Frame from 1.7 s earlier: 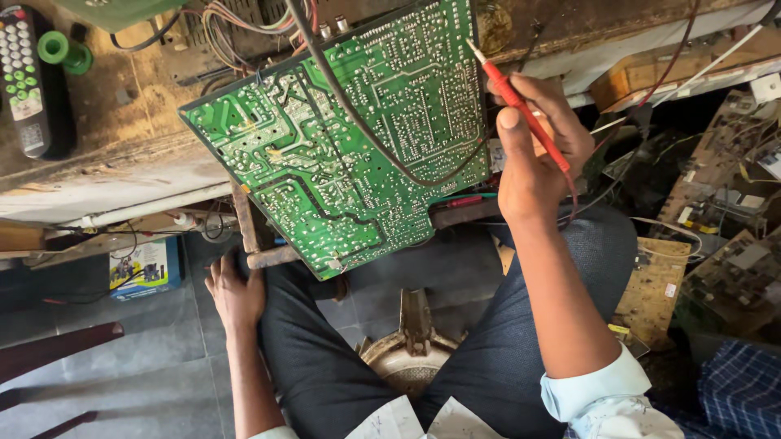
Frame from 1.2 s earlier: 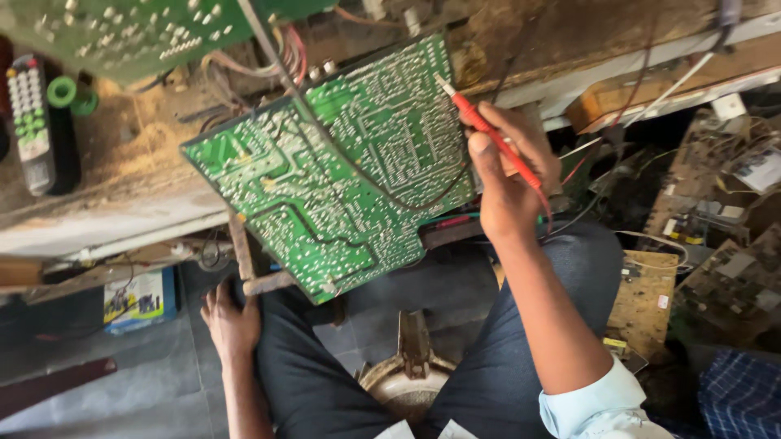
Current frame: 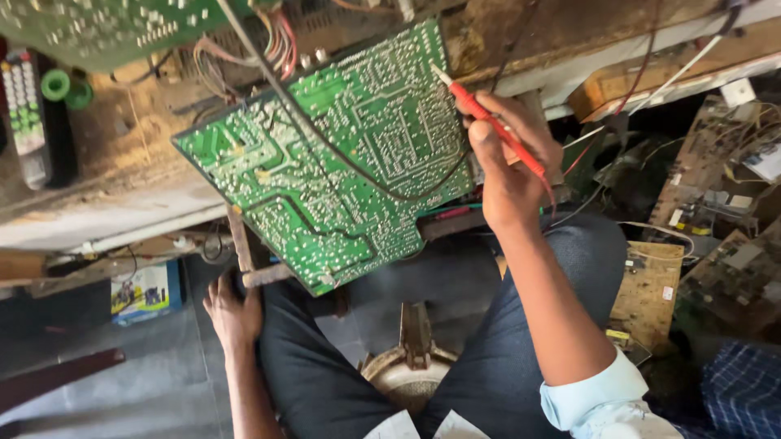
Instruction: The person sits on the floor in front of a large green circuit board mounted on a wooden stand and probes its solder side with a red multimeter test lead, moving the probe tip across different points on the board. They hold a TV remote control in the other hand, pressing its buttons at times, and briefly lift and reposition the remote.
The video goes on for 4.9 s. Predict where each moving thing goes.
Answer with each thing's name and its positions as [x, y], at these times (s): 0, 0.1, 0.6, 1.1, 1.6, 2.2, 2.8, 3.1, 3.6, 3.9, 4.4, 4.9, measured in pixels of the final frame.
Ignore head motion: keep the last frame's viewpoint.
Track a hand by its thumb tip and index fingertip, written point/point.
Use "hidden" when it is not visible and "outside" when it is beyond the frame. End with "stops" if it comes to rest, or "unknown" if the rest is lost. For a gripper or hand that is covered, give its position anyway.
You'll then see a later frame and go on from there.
red multimeter test probe: [495, 128] [508, 117] [528, 103] [543, 115] [460, 275] [470, 286] [467, 287] stops
right hand: [481, 125]/[489, 95] [493, 119]/[499, 98] [513, 108]/[531, 75] [522, 117]/[546, 87] [423, 248]/[426, 233] [425, 252]/[424, 246] stops

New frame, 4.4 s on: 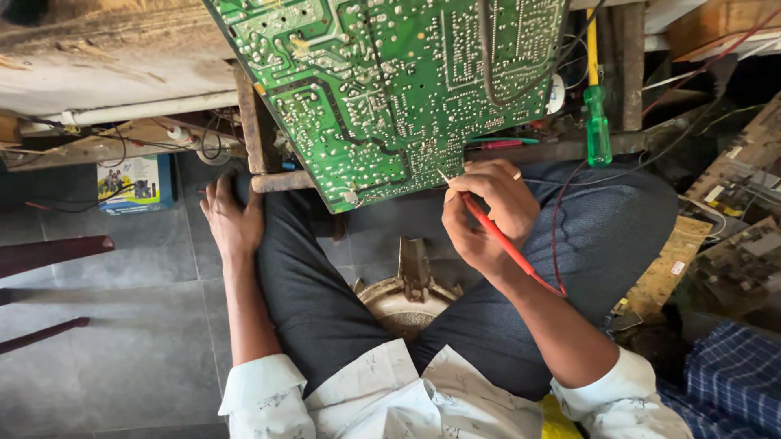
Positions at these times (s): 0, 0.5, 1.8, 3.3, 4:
black TV remote control: [24, 10] [24, 10] [24, 10] hidden [341, 283]
left hand: [260, 177]/[233, 165] [260, 179]/[231, 163] [259, 175]/[230, 160] [3, 86]/outside [350, 284]/[355, 272]

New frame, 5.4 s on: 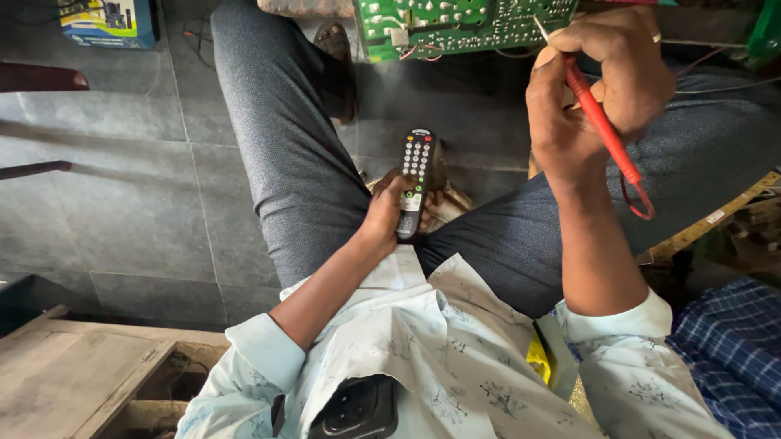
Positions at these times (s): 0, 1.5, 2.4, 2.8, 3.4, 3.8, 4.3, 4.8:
red multimeter test probe: [599, 118] [605, 127] [607, 125] [608, 124] [609, 123] [610, 122] [597, 105] [614, 110]
black TV remote control: [414, 183] [419, 177] [418, 170] stops
left hand: [412, 181]/[427, 187] [418, 178]/[425, 173] [416, 173]/[420, 162] stops
right hand: [552, 46]/[558, 35] [560, 54]/[569, 40] [560, 56]/[568, 40] [561, 52]/[569, 38] [561, 49]/[567, 38] [565, 49]/[574, 32] [557, 40]/[588, 18] [569, 41]/[588, 19]

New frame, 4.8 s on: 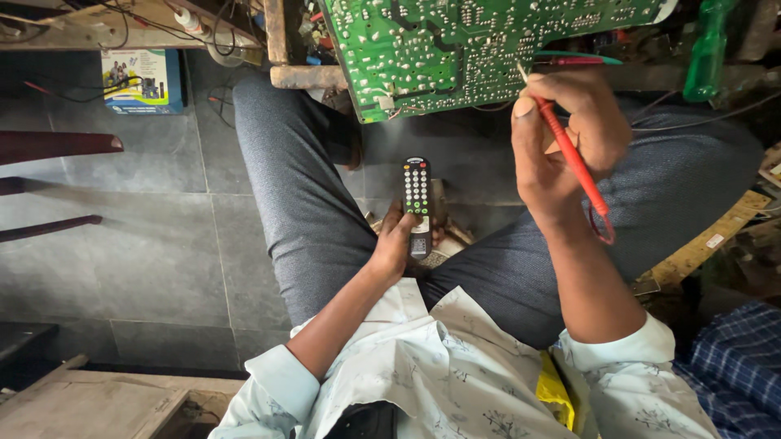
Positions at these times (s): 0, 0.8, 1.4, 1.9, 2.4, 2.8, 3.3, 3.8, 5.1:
red multimeter test probe: [569, 152] [558, 156] [699, 75] [559, 155] [555, 156] [548, 156] [491, 172] [477, 153] [483, 148]
black TV remote control: [417, 206] [414, 205] [410, 203] [417, 205] [417, 203] [417, 202] [382, 194] stops
left hand: [419, 216]/[420, 199] [417, 213]/[420, 198] [415, 207]/[417, 198] [418, 211]/[424, 197] [421, 201]/[423, 195] [420, 202]/[419, 196] [416, 202]/[401, 192] stops
right hand: [524, 99]/[535, 83] [510, 106]/[513, 95] [508, 96]/[515, 84] [509, 101]/[515, 87] [505, 100]/[514, 86] [497, 107]/[514, 94] [460, 132]/[441, 134] [431, 109]/[422, 123] [439, 106]/[431, 121]

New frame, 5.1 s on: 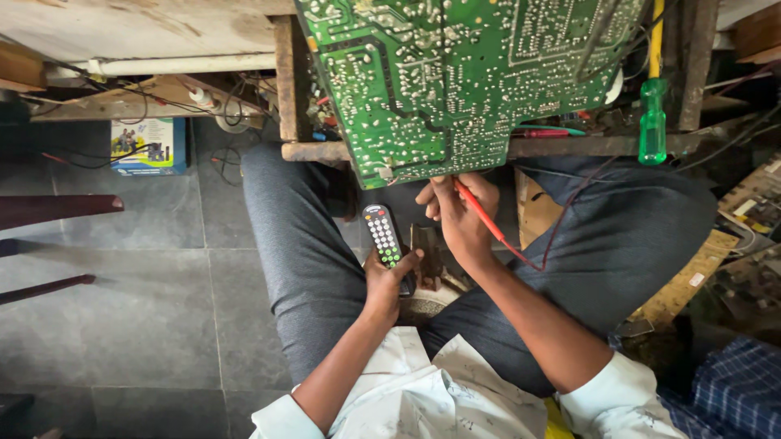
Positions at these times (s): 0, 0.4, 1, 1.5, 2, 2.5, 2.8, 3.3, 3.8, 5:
red multimeter test probe: [477, 209] [479, 210] [483, 204] [483, 205] [488, 201] [492, 203] [493, 204] [493, 206] [495, 207] [488, 207]

